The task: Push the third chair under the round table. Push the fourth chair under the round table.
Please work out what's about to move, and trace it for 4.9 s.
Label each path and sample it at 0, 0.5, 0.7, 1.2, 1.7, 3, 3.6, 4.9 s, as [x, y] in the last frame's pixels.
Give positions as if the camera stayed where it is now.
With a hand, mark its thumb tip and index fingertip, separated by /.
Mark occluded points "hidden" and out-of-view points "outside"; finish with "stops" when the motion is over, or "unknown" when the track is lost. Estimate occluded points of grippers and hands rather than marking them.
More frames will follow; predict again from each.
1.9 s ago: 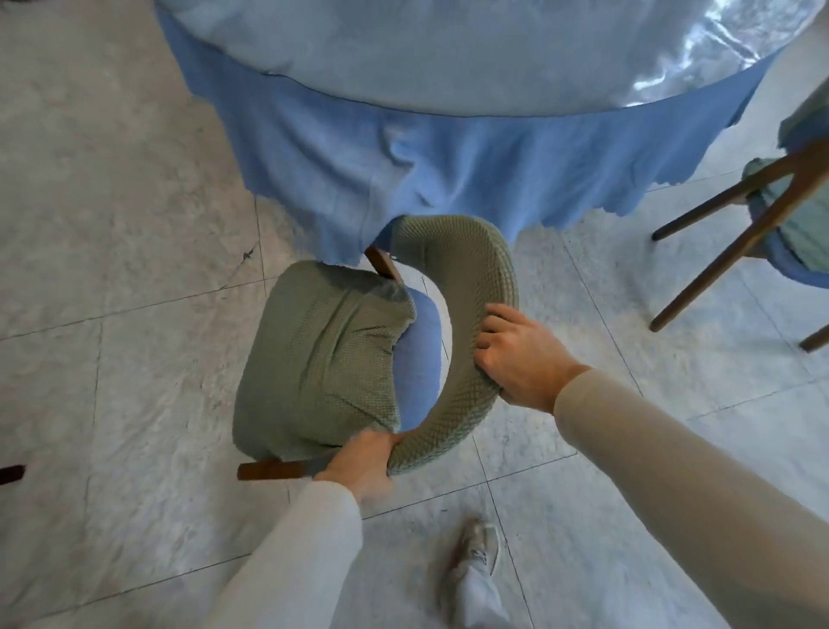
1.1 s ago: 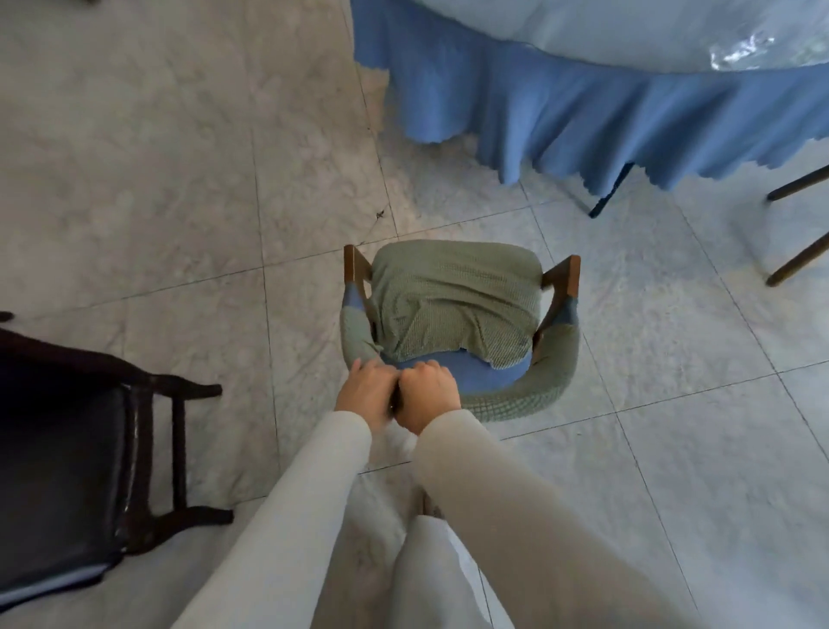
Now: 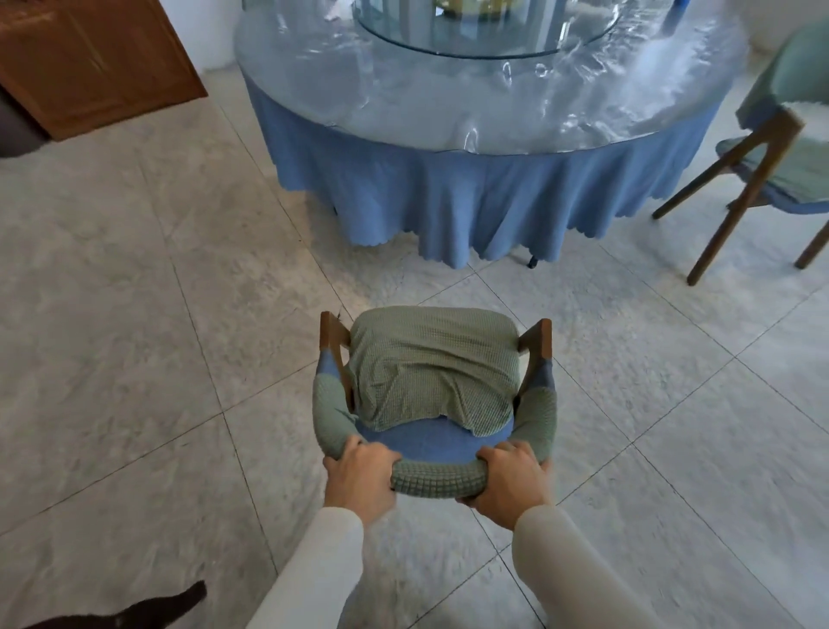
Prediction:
green chair with wrinkled cover over blue seat: [434, 396] [411, 337] [415, 308] [420, 256] [422, 226] [426, 201] [427, 203] [448, 182]
left hand: [384, 478]/[398, 470] [347, 379]/[361, 379] [358, 342]/[370, 341] [379, 271]/[386, 270] [381, 225]/[386, 224] [390, 173]/[405, 120] [391, 176]/[407, 128] outside
right hand: [454, 494]/[473, 466] [403, 401]/[430, 394] [410, 359]/[435, 353] [422, 282]/[442, 277] [416, 237]/[436, 235] [426, 181]/[459, 124] [428, 181]/[456, 129] outside

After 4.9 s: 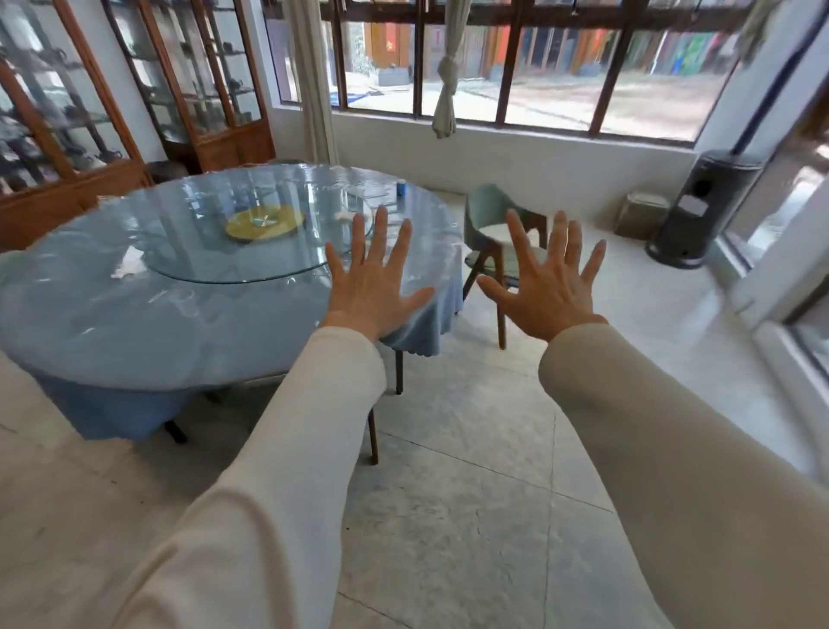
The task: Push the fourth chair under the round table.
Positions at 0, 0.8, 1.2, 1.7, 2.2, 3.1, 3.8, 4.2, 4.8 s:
left hand: [433, 282]/[402, 218] [574, 248]/[569, 193] [627, 206]/[615, 167] [630, 174]/[622, 145] [621, 145]/[613, 123] [577, 117]/[567, 103] [503, 141]/[492, 138] [529, 177]/[528, 181] [504, 208]/[500, 215]
right hand: [481, 276]/[516, 213] [640, 254]/[691, 216] [687, 207]/[726, 175] [679, 173]/[707, 149] [657, 141]/[677, 123] [601, 110]/[608, 95] [501, 127]/[490, 114] [510, 169]/[500, 160] [482, 198]/[482, 205]

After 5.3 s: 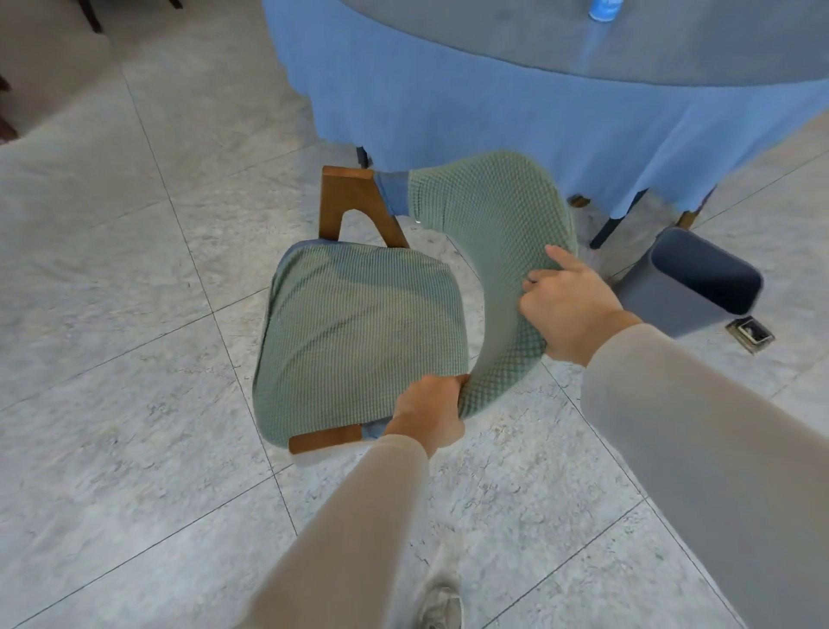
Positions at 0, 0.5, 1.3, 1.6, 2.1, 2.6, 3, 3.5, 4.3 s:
green chair with wooden arms: [414, 305] [327, 329] [156, 327] [161, 322] [227, 308] [268, 295] [302, 248] [347, 162] [361, 80]
left hand: [460, 424]/[471, 380] [239, 439]/[252, 436] [18, 424]/[53, 412] [111, 443]/[108, 414] [129, 403]/[146, 371] [163, 373]/[178, 344] [226, 317]/[228, 296] [287, 214]/[288, 202] [333, 124]/[354, 57]
right hand: [543, 330]/[529, 315] [313, 442]/[315, 433] [11, 457]/[43, 420] [147, 432]/[198, 402] [161, 409]/[216, 393] [190, 390]/[260, 395] [255, 330]/[310, 335] [317, 225]/[363, 234] [356, 129]/[398, 92]

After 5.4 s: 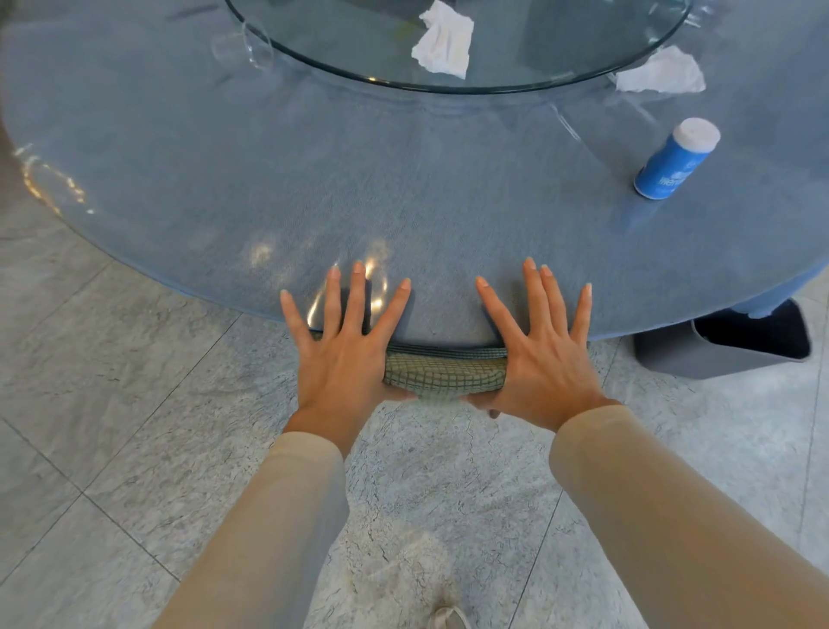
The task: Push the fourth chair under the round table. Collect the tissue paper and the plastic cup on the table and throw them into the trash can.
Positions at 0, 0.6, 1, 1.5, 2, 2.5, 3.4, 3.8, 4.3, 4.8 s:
green chair with wooden arms: [443, 372] [443, 371] [404, 365] stops
crumpled white tissue: [662, 74] [662, 74] [662, 74] [662, 74] [662, 74] [662, 74] [649, 81] [632, 2] outside [373, 5]
left hand: [418, 396]/[398, 276] [415, 401]/[407, 276] [432, 70]/outside outside outside outside [616, 47]/[592, 58] outside outside outside
right hand: [462, 401]/[487, 282] [462, 407]/[480, 273] [613, 58]/outside unknown

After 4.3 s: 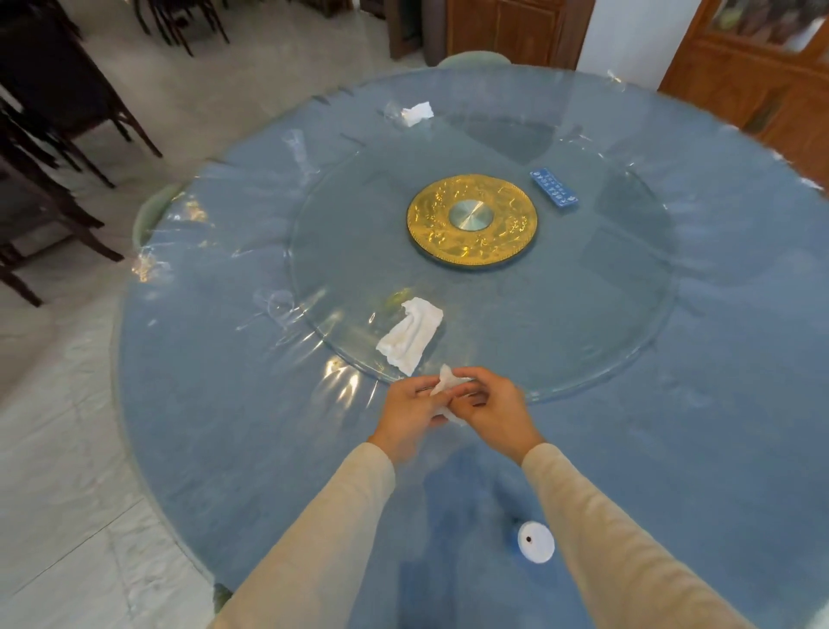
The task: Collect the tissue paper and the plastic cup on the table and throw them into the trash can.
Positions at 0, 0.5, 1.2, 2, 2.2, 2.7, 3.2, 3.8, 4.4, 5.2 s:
crumpled white tissue: [449, 392] [334, 343] [320, 338] [243, 394] [171, 389] [64, 365] [145, 311] [163, 236] [135, 140] [237, 94]
long white tissue: [411, 335] [411, 335] [394, 344] [264, 396] [189, 384] hidden hidden hidden hidden hidden
clear plastic cup: [275, 305] [275, 305] [275, 305] [275, 305] [275, 305] [275, 305] [275, 305] [238, 244] [197, 155] [285, 126]
left hand: [460, 392]/[461, 385] [329, 344]/[334, 337] [316, 334]/[323, 333] [253, 399]/[267, 400] [189, 402]/[192, 395] [55, 368]/[66, 356] [143, 308]/[153, 305] [161, 231]/[171, 231] [138, 137]/[150, 140] [247, 97]/[251, 101]
right hand: [451, 404]/[452, 376] [418, 343]/[435, 316] [402, 340]/[402, 335] [257, 427]/[251, 423] [182, 429]/[179, 414] [135, 367]/[167, 336] [259, 331]/[290, 293] [227, 243]/[240, 242] [189, 138]/[204, 149] [280, 120]/[297, 119]

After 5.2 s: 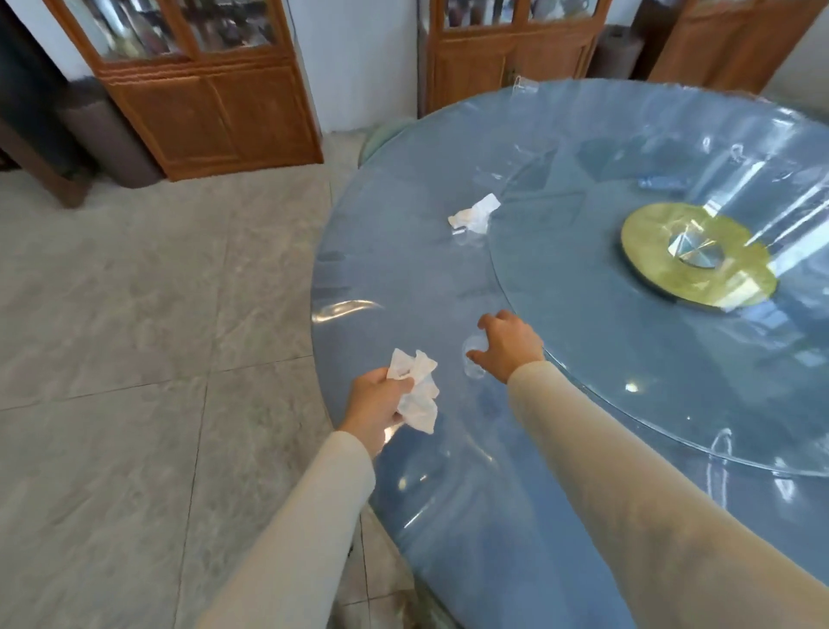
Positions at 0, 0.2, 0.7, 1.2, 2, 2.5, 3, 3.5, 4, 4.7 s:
crumpled white tissue: [414, 388] [401, 373] [383, 343] [351, 274] [405, 214] [418, 190] [431, 172] [436, 198] [422, 204] [422, 192]
clear plastic cup: [477, 354] [469, 351] [467, 359] [426, 281] [438, 246] stops
clear plastic cup: [464, 236] [464, 236] [464, 236] [464, 236] [464, 236] [464, 236] [477, 210] [459, 217] [438, 240] [435, 247]
left hand: [418, 376]/[415, 375] [403, 359]/[403, 358] [390, 332]/[392, 332] [353, 265]/[357, 262] [407, 211]/[410, 211] [420, 188]/[424, 186] [433, 170]/[438, 167] [439, 193]/[447, 193] [426, 202]/[431, 199] [427, 192]/[432, 186]
right hand: [471, 353]/[485, 330] [454, 363]/[475, 343] [461, 375]/[474, 340] [407, 291]/[440, 270] [415, 247]/[455, 242] [441, 215]/[480, 230] [453, 209]/[483, 215] [440, 206]/[478, 214] [422, 238]/[451, 239] [427, 218]/[457, 240]

